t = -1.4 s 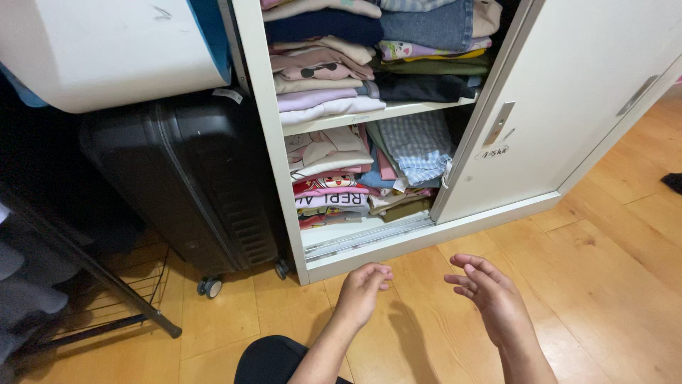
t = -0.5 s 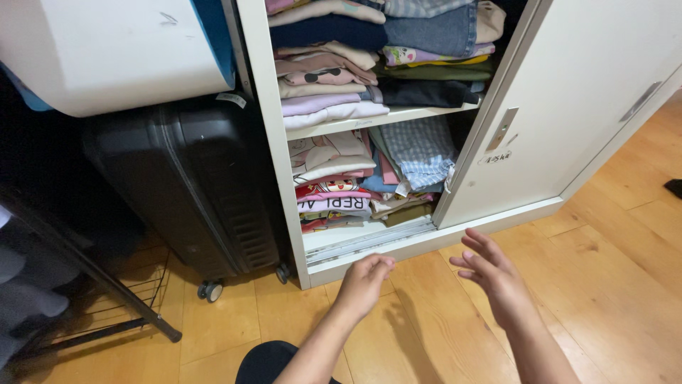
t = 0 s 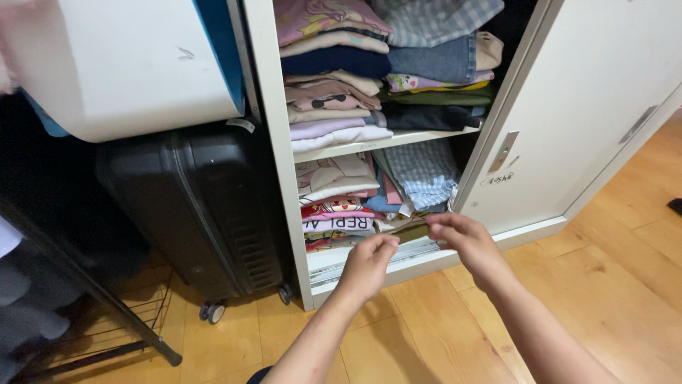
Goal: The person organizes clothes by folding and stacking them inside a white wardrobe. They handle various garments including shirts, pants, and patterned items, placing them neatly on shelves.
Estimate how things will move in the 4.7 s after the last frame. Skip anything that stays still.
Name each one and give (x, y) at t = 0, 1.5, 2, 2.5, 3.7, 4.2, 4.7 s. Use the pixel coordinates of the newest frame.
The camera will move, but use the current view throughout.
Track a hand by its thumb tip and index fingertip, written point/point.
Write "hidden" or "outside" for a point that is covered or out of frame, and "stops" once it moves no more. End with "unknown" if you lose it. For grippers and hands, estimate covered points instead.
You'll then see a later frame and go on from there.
blue gingham and denim clothes bundle: (435, 32) (433, 11) (455, 13) (501, 64) (456, 293) (462, 299) (432, 248)
left hand: (395, 242)/(397, 241) (431, 135)/(440, 138) (422, 102)/(454, 113) (422, 99)/(460, 95) (390, 277)/(400, 282) (426, 322)/(429, 342) (432, 235)/(441, 242)
right hand: (437, 228)/(428, 222) (447, 27)/(472, 39) (474, 39)/(483, 31) (564, 97)/(560, 83) (481, 312)/(486, 304) (509, 322)/(502, 323) (499, 232)/(494, 235)

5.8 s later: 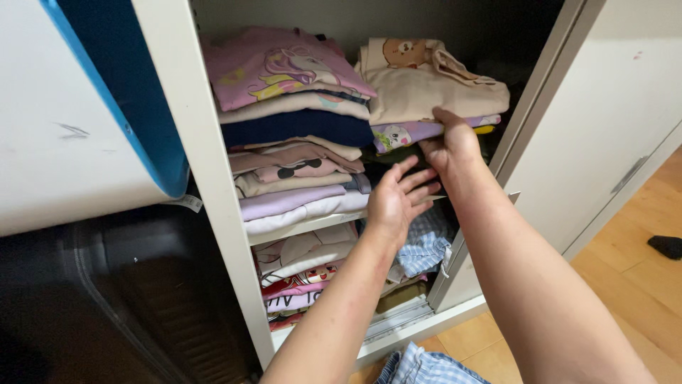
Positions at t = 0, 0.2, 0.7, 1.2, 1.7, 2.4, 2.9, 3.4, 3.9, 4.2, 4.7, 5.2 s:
cream bear-print and purple clothes bundle: (426, 91) (437, 84) (517, 234) (480, 374) outside (456, 381) stops
olive green and dark pants bundle: (392, 160) (392, 160) (392, 160) (392, 160) (392, 160) (392, 160) (417, 115) (412, 112) (423, 103) (485, 110) (486, 192) (547, 267)
left hand: (396, 167)/(417, 159) (384, 160)/(399, 150) (384, 198)/(434, 185) (413, 330)/(433, 337) (405, 349)/(397, 336) (374, 228)/(394, 217) (407, 197)/(418, 187) (390, 198)/(406, 190) (399, 169)/(403, 152) (398, 180)/(418, 183) (402, 178)/(435, 172) (442, 221)/(472, 216)
right hand: (439, 103)/(432, 102) (448, 106)/(442, 104) (575, 247)/(542, 230) outside outside (465, 186)/(462, 176) (464, 129)/(456, 131) (453, 111)/(458, 106) (434, 101)/(428, 93) (507, 99)/(502, 84) (546, 196)/(521, 183) (622, 272)/(600, 256)

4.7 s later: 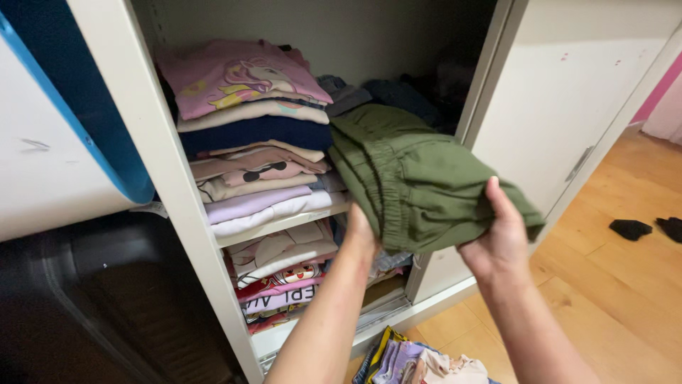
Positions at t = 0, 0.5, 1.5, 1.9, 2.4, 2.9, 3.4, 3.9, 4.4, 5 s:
olive green and dark pants bundle: (426, 181) (476, 242) (460, 327) (438, 362) (379, 334) stops
lavender ribbed pants: (346, 101) (346, 101) (346, 101) (346, 101) (346, 101) (346, 101) (323, 122) (341, 124) (438, 88) (480, 305)
light blue jeans: hidden hidden (415, 157) (415, 157) (415, 157) (415, 157) (403, 128) (409, 143) (423, 183) outside
left hand: (364, 174)/(395, 168) (402, 212)/(429, 207) outside (412, 376)/outside (388, 316)/(394, 319) (372, 228)/(369, 213) (315, 180)/(309, 145) stops
right hand: (485, 184)/(465, 173) (554, 248)/(538, 236) (510, 332)/(497, 322) outside (435, 231)/(424, 234) (392, 149)/(386, 160) (380, 119)/(368, 129) (372, 136)/(377, 132) (518, 76)/(510, 72) (541, 294)/(521, 294)

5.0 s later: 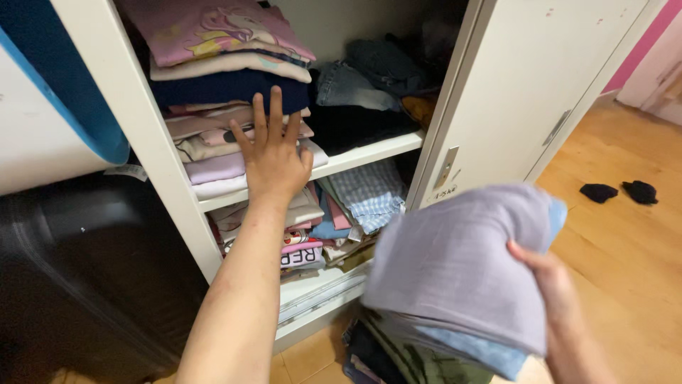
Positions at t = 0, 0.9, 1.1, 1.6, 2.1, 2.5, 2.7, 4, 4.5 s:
lavender ribbed pants: (464, 261) (381, 287) stops
light blue jeans: (469, 343) (347, 260) stops
black pants with white stripes: (362, 126) (362, 126) (362, 126) (362, 126) (362, 126) (362, 126) (319, 113) (437, 275) (418, 328)
dark gray-blue jeans: (352, 89) (352, 89) (352, 89) (360, 70) (368, 29) (417, 58) stops
left hand: (302, 148)/(295, 110) (301, 152)/(294, 113) (297, 151)/(289, 113) (297, 150)/(290, 114) (293, 152)/(285, 117) (294, 150)/(286, 115) (294, 148)/(286, 113) (299, 152)/(293, 117) (335, 204)/(326, 176)
right hand: (520, 252)/(501, 254) (409, 186)/(409, 180) (360, 134)/(359, 124) (344, 92)/(343, 71) (395, 15)/outside (403, 64)/(422, 62) (367, 107)/(397, 103) (453, 203)/(461, 204) (458, 351)/(461, 342)

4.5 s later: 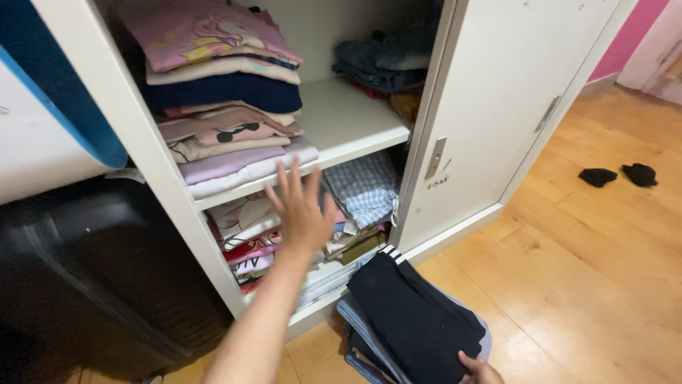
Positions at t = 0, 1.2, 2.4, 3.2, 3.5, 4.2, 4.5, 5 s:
lavender ribbed pants: (474, 329) (474, 329) (474, 329) (474, 329) (474, 329) (474, 329) (474, 329) (456, 283)
black pants with white stripes: (416, 318) (429, 312) (438, 301) (439, 295) (517, 247) (543, 254) (525, 282) (525, 282)
left hand: (327, 198)/(317, 170) (365, 289)/(382, 289) (403, 299)/(390, 294) (380, 279)/(376, 288) (374, 293)/(377, 293) (401, 317)/(383, 284) (400, 313)/(382, 285) (395, 314)/(380, 288)
right hand: (457, 340)/(461, 331) (461, 341)/(456, 315) (466, 332)/(472, 339) (459, 325)/(453, 326) (513, 280)/(505, 270) (553, 290)/(548, 289) (494, 347)/(485, 352) (462, 341)/(463, 345)

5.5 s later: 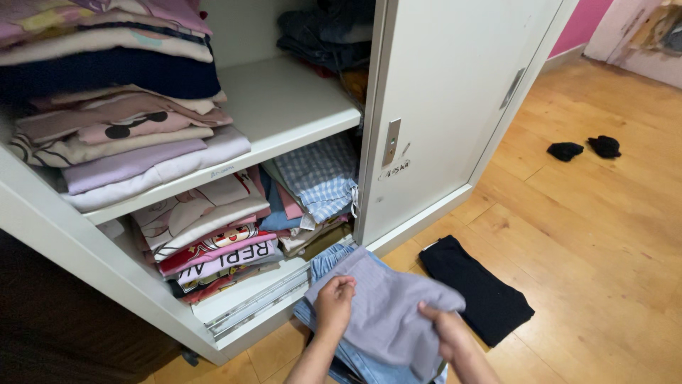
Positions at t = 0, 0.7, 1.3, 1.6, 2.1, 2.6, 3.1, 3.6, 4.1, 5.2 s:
lavender ribbed pants: (389, 311) (518, 246) (487, 291) stops
light blue jeans: (357, 347) (388, 314) (385, 316) (386, 316) (390, 308) (395, 138) (311, 113) (296, 100) (298, 107) (280, 81)
left hand: (350, 285)/(352, 282) (344, 327)/(328, 326) (378, 348)/(382, 353) (353, 338)/(342, 340) (318, 307)/(337, 312) (263, 156)/(264, 131) (237, 67)/(234, 79) (238, 75)/(248, 83) (254, 91)/(260, 95) (233, 76)/(228, 76)
right hand: (419, 304)/(415, 300) (544, 242)/(541, 234) (438, 340)/(423, 345) (431, 346)/(428, 335) (421, 318)/(413, 290) (439, 204)/(436, 153) (335, 134)/(342, 111) (328, 120)/(361, 104) (279, 110)/(298, 98) (236, 136)/(243, 107)

